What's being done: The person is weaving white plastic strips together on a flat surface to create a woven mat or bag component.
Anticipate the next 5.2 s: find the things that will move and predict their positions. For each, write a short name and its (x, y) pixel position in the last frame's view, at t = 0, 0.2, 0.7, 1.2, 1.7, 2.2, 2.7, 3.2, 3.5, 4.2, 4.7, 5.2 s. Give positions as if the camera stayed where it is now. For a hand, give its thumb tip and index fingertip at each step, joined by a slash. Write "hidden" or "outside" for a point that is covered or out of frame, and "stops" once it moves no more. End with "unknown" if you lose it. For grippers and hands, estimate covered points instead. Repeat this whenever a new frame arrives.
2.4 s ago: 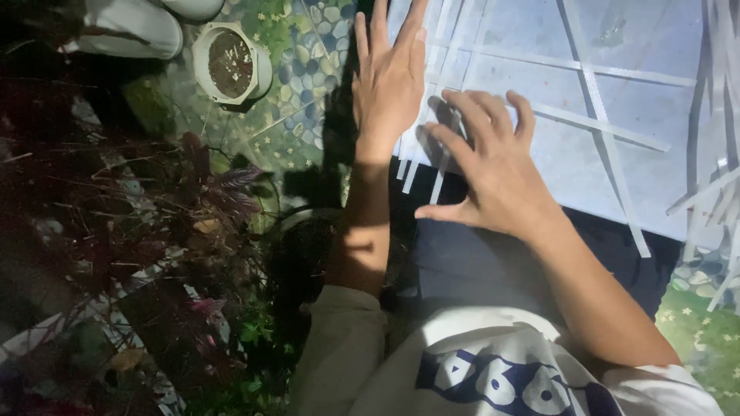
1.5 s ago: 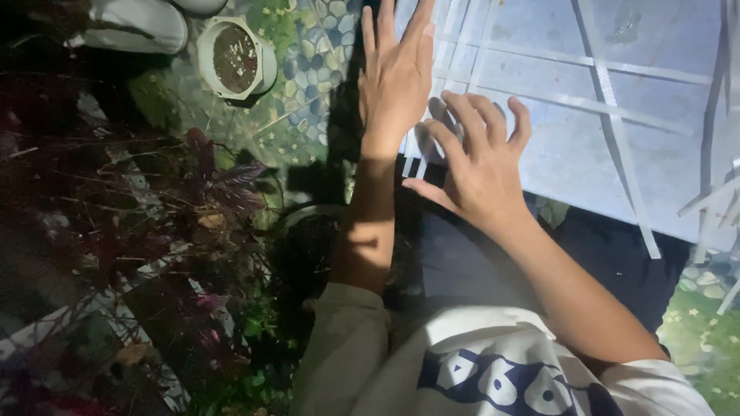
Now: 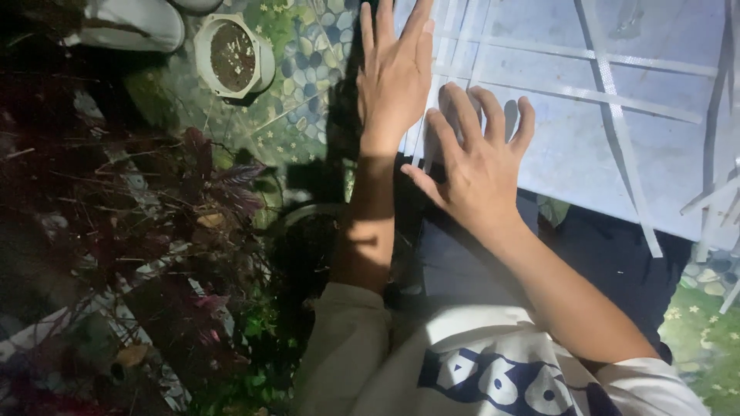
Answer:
white plastic strip: (478, 60) (480, 59) (483, 57) (484, 52) (484, 47) (490, 49) (490, 49) (490, 49) (490, 49) (490, 49) (488, 55) (487, 48)
white plastic strip: (557, 89) (560, 87) (564, 82) (567, 69) (573, 57) (587, 56) (580, 77) (567, 89) (568, 89) (568, 89) (560, 104) (567, 86)
white plastic strip: (572, 52) (572, 52) (572, 52) (572, 52) (572, 52) (572, 52) (572, 52) (572, 52) (572, 52) (592, 47) (586, 45) (586, 45)
right hand: (399, 158)/(436, 116) (399, 163)/(434, 112) (403, 183)/(443, 106) (410, 166)/(446, 102) (408, 179)/(456, 97) (491, 114)/(521, 53) (448, 159)/(499, 79) (433, 177)/(478, 90) (476, 130)/(500, 75) (492, 94)/(520, 49) (411, 188)/(434, 103) (416, 170)/(442, 93)

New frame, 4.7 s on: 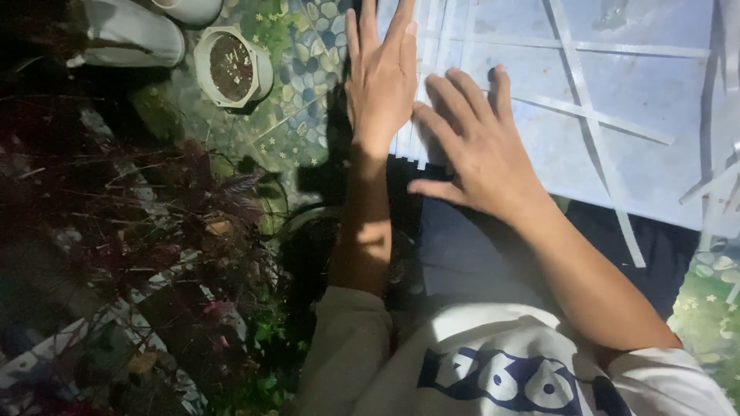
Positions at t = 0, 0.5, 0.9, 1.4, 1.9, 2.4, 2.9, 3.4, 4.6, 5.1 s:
white plastic strip: (539, 101) (542, 84) (550, 86) (547, 91) (549, 86) (561, 81) stops
white plastic strip: (560, 44) (560, 44) (560, 44) (560, 44) (560, 44) (568, 38) (567, 27) stops
right hand: (400, 191)/(418, 106) (402, 173)/(424, 96) (416, 153)/(449, 87) (417, 175)/(441, 85) (418, 181)/(444, 76) (497, 67)/(500, 50) (519, 40)/(506, 41) (454, 124)/(480, 66) (445, 162)/(438, 155) (444, 160)/(456, 146)

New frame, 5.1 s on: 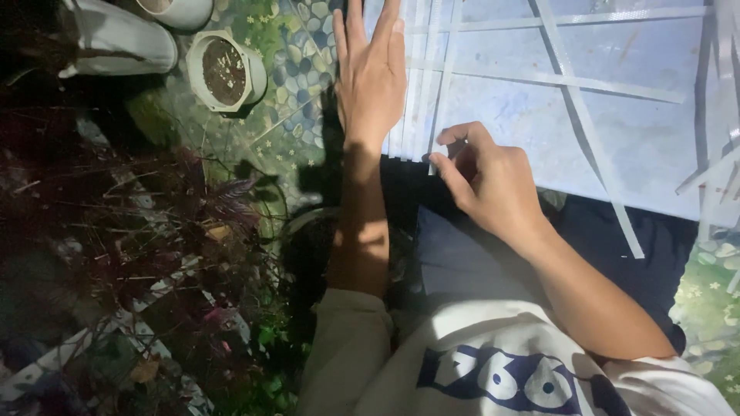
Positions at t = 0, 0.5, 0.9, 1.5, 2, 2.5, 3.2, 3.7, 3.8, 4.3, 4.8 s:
white plastic strip: (573, 90) (573, 90) (573, 90) (573, 90) (573, 90) (573, 90) (573, 90) (573, 90) (590, 64) (545, 74) (523, 68)
white plastic strip: (449, 55) (458, 22) stops
left hand: (393, 31)/outside (393, 32)/outside (391, 27)/outside (338, 81)/(311, 42) (380, 97)/(369, 47) (432, 109)/(409, 52) (470, 93)/(456, 30) stops
right hand: (436, 160)/(447, 145) (469, 61)/(471, 25) (466, 56)/(472, 15) outside outside outside outside (641, 138)/(663, 126) (599, 137)/(623, 135) (523, 137)/(525, 144) (513, 98)/(510, 108)

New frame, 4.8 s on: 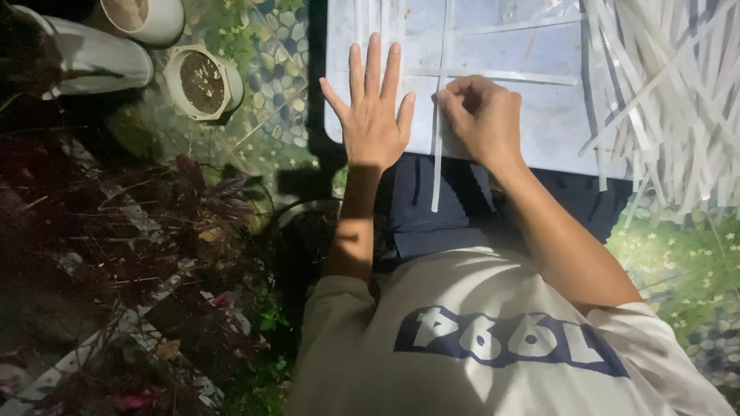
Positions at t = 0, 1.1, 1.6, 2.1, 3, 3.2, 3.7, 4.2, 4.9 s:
white plastic strip: (444, 72) (425, 58) (429, 54) (427, 50) (428, 43) (423, 41) (415, 41) stops
white plastic strip: (468, 73) (468, 73) (468, 73) (468, 73) (479, 67) (482, 67) (455, 67) stops
left hand: (413, 90)/(396, 44) (411, 90)/(395, 45) (412, 88)/(395, 44) (412, 89)/(395, 44) (410, 90)/(396, 45) (411, 89)/(396, 44) (406, 90)/(394, 44) (407, 89)/(396, 45) (406, 93)/(376, 43)
right hand: (444, 93)/(443, 100) (440, 142)/(420, 121) (420, 149)/(418, 105) (407, 145)/(420, 89) (406, 120)/(427, 65) (403, 118)/(426, 62) (399, 124)/(419, 57) (402, 132)/(419, 60) (404, 132)/(421, 59)

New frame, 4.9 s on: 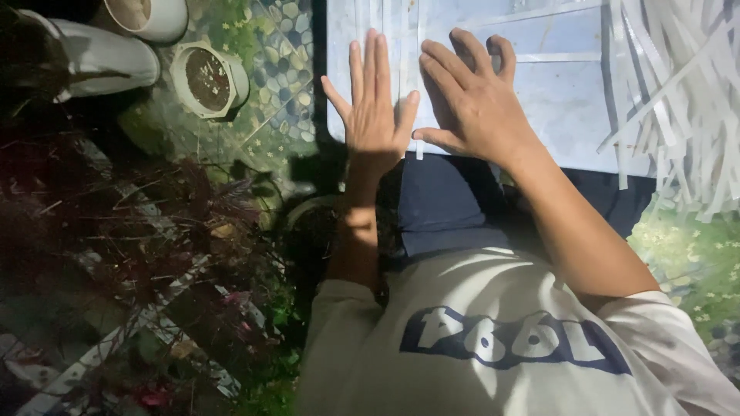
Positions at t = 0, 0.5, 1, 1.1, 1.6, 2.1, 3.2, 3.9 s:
white plastic strip: (362, 23) (362, 23) (362, 23) (362, 23) (362, 23) (361, 55) (361, 59) (359, 74)
left hand: (412, 91)/(379, 40) (286, 164)/(260, 135) (339, 203)/(336, 195) (344, 191)/(342, 189) (353, 156)/(377, 161) (358, 151)/(377, 167) (360, 149)/(377, 154) (327, 146)/(342, 152)
right hand: (409, 135)/(427, 56) (437, 149)/(456, 75) (451, 167)/(458, 128) (426, 155)/(421, 124) (373, 107)/(355, 77) stops

